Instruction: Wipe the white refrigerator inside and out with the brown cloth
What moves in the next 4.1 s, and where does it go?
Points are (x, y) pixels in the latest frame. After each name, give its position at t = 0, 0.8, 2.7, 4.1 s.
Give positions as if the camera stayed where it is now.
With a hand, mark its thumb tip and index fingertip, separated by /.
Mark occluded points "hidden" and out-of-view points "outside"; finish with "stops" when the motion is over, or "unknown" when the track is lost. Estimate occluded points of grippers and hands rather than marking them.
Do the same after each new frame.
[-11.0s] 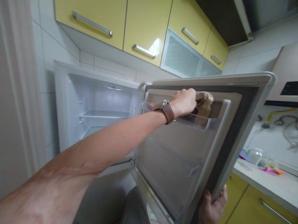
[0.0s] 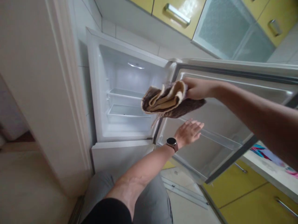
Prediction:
white refrigerator door: (210, 121) (175, 133) stops
left hand: (199, 135)/(201, 130) (117, 142)/(120, 133) (119, 141)/(123, 131) (119, 141)/(123, 132)

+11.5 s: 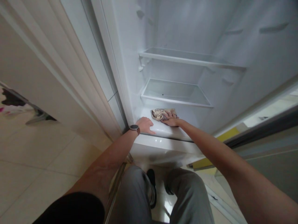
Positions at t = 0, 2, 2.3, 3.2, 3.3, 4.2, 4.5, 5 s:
brown patterned cloth: (164, 115) (157, 112) (161, 114) (175, 121) stops
right hand: (159, 121)/(160, 114) (153, 117)/(154, 110) unknown

